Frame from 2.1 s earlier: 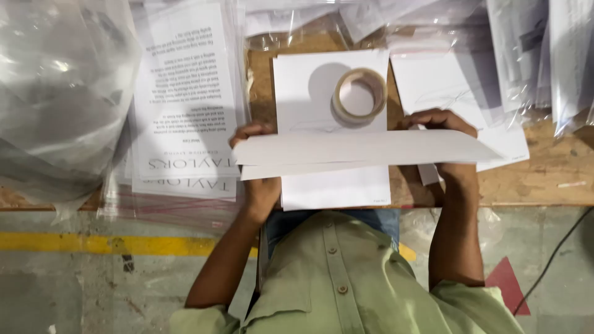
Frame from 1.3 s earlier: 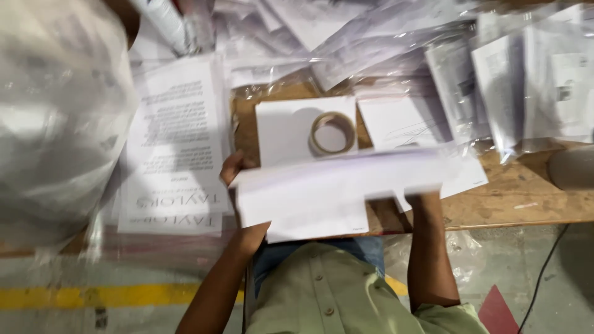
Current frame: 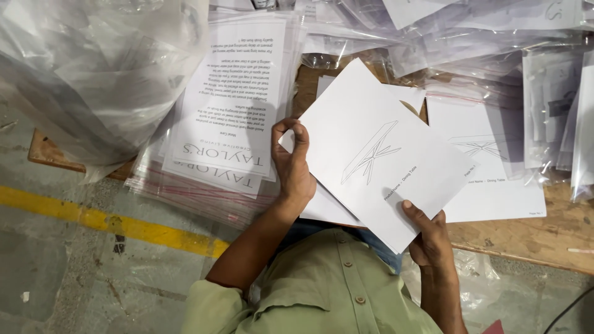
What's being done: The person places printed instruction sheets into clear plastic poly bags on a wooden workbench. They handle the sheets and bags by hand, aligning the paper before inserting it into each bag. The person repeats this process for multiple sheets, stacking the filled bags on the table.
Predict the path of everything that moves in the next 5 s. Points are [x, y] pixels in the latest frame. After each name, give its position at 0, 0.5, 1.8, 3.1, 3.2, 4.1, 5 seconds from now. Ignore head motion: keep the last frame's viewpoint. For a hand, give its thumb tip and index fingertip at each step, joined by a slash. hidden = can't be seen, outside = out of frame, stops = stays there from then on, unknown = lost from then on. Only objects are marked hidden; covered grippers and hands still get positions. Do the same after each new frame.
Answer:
dining table instruction sheets: [373, 156] [374, 154] [379, 151] [403, 184] [410, 172] [424, 155] [518, 123]
clear poly bag with care sheet: [232, 97] [232, 97] [232, 97] [232, 97] [232, 97] [221, 118] [326, 141]
left hand: [303, 129]/[299, 124] [302, 127]/[297, 122] [298, 124]/[304, 115] [313, 133]/[332, 141] [306, 133]/[326, 125] [225, 138]/[215, 117] [277, 93]/[256, 68]
right hand: [408, 202]/[406, 192] [404, 206]/[403, 191] [451, 174]/[452, 161] [452, 184]/[453, 179] [457, 174]/[457, 180] [459, 164]/[457, 168] [516, 163]/[507, 159]

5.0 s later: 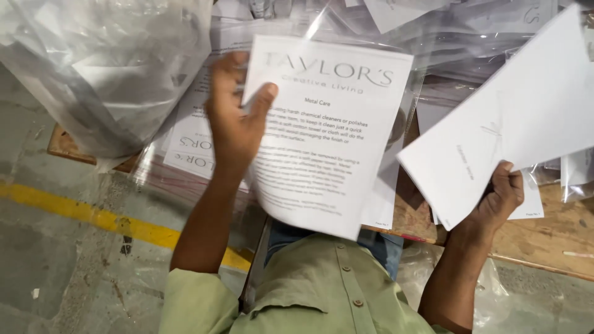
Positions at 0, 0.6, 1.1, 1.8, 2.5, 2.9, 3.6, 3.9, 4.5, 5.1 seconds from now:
dining table instruction sheets: [510, 121] [532, 138] [525, 142] [522, 103] [509, 96] [476, 99] [437, 144] [422, 144] [388, 165] [351, 178]
clear poly bag with care sheet: [320, 135] [304, 149] [296, 146] [291, 152] [309, 171] [310, 174] [310, 177] [310, 176] [329, 178] [346, 178]
left hand: [271, 84]/[251, 59] [308, 114]/[321, 59] [346, 111]/[395, 97] [376, 151]/[380, 152] [385, 173]/[392, 171] [393, 175]/[403, 174] [399, 177]/[403, 168] [398, 179]/[404, 171] [409, 182]/[415, 175] [424, 199]/[427, 194]
right hand: [509, 160]/[500, 156] [548, 186]/[547, 179] [540, 196]/[541, 198] [559, 161]/[562, 171] [559, 134]/[554, 150] [506, 139]/[512, 150] [444, 200]/[449, 190] [521, 144]/[530, 125] [466, 179]/[464, 175] [442, 201]/[434, 195]

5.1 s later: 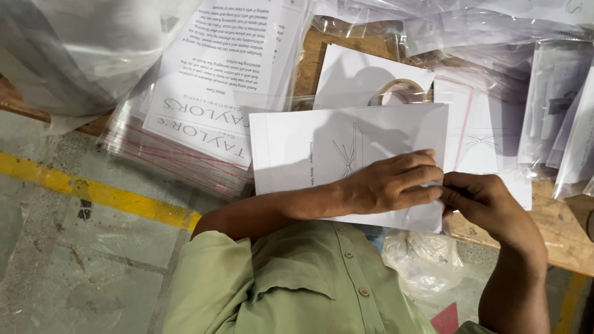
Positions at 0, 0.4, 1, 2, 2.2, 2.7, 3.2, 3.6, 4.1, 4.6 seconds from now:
dining table instruction sheets: [351, 165] [335, 168] [334, 166] [331, 172] [327, 177] [349, 163] [271, 80] [259, 112] hidden hidden
clear poly bag with care sheet: [345, 165] [343, 167] [342, 165] [339, 171] [335, 176] [360, 164] [276, 80] [253, 112] [109, 182] [102, 229]
left hand: [428, 194]/[432, 190] [433, 206]/[434, 199] [419, 196]/[430, 190] [392, 168]/[446, 174] [401, 140]/[408, 84] [374, 131]/[365, 112] [252, 40]/outside [188, 57]/[182, 56] [50, 140]/[49, 127] [56, 166]/[53, 147]
right hand: [441, 195]/[433, 189] [426, 209]/[418, 199] [422, 209]/[415, 199] [436, 198]/[457, 173] [430, 194]/[447, 174] [453, 200]/[463, 182] [460, 179]/[464, 170] [445, 170]/[455, 158] [275, 1]/outside outside

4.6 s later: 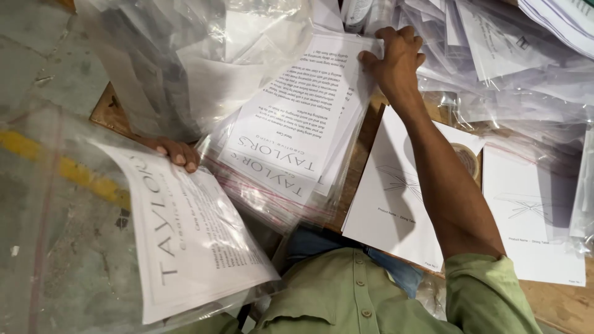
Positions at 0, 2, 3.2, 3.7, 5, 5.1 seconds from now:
clear poly bag with care sheet: [176, 232] [323, 133] [264, 140] stops
clear poly bag with care sheet: [302, 104] [573, 171] [354, 141] [355, 131] [331, 142] [330, 141]
roll of clear tape: [464, 162] [464, 162] [497, 177] [550, 221] stops
left hand: [161, 172]/[166, 156] [345, 137]/[330, 102] [333, 163]/[313, 139] [326, 153]/[307, 129] [308, 150]/[282, 122] [307, 151]/[283, 122]
right hand: [363, 58]/[378, 35] outside [465, 205]/[482, 196] [460, 258]/[498, 238] [406, 272]/[423, 238] [407, 267]/[423, 226]

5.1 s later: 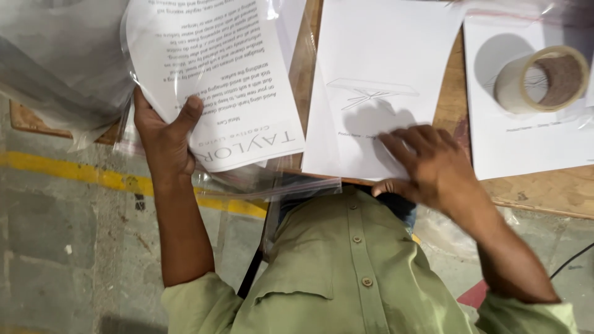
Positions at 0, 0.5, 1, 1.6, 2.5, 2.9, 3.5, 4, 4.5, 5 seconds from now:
clear poly bag with care sheet: [221, 74] [225, 81] [228, 79] [378, 78] outside stops
dining table instruction sheets: [376, 91] [364, 93] [363, 95] [593, 154] [382, 128] [384, 129] [386, 126] [385, 127] [386, 124] [381, 100]
left hand: [199, 98]/[167, 69] [220, 113]/[195, 90] [225, 112]/[203, 89] [337, 99]/[313, 36] [350, 118]/[331, 71] [343, 115]/[338, 82] [328, 122]/[341, 115] [329, 126]/[343, 117] [335, 121]/[328, 102] [323, 112]/[317, 102]
right hand: [377, 184]/[385, 134] [377, 65]/outside [372, 63]/[389, 24] [560, 76]/[566, 44] [405, 95]/[419, 44] [410, 96]/[428, 51] [427, 104]/[432, 64] [425, 108]/[435, 56] [438, 125]/[426, 101] [445, 87]/[566, 44]

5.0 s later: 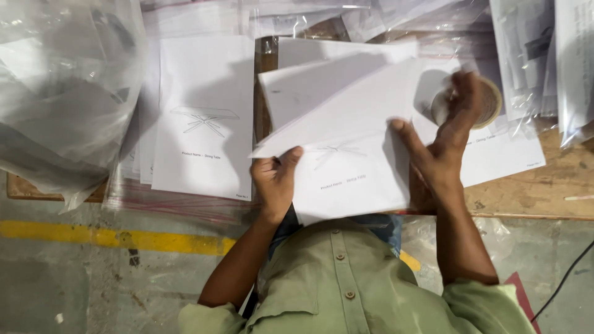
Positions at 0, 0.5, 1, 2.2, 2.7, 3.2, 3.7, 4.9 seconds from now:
dining table instruction sheets: [204, 116] [204, 116] [204, 116] [194, 136] [172, 148] [199, 128] stops
clear poly bag with care sheet: [204, 113] [204, 113] [204, 113] [209, 130] [188, 139] [199, 128] stops
clear poly bag with care sheet: [320, 51] [320, 51] [320, 51] [320, 51] [320, 51] [325, 141] [340, 134] [346, 122]
dining table instruction sheets: [343, 139] [370, 106] [393, 165] [430, 108] [467, 105] [502, 118] [521, 152] [478, 252]
left hand: [298, 152]/[293, 144] [323, 133]/[309, 119] [315, 169]/[309, 133] [220, 125]/[214, 116] [211, 129]/[179, 106] [321, 224]/[341, 180] [348, 198]/[342, 169] [342, 182]/[351, 165]
right hand: [398, 122]/[479, 83] [403, 172]/[427, 139] [427, 171]/[430, 157] [465, 162]/[474, 160] [489, 166]/[491, 169] [523, 186]/[509, 178] [560, 223]/[549, 219] [565, 254]/[561, 240]

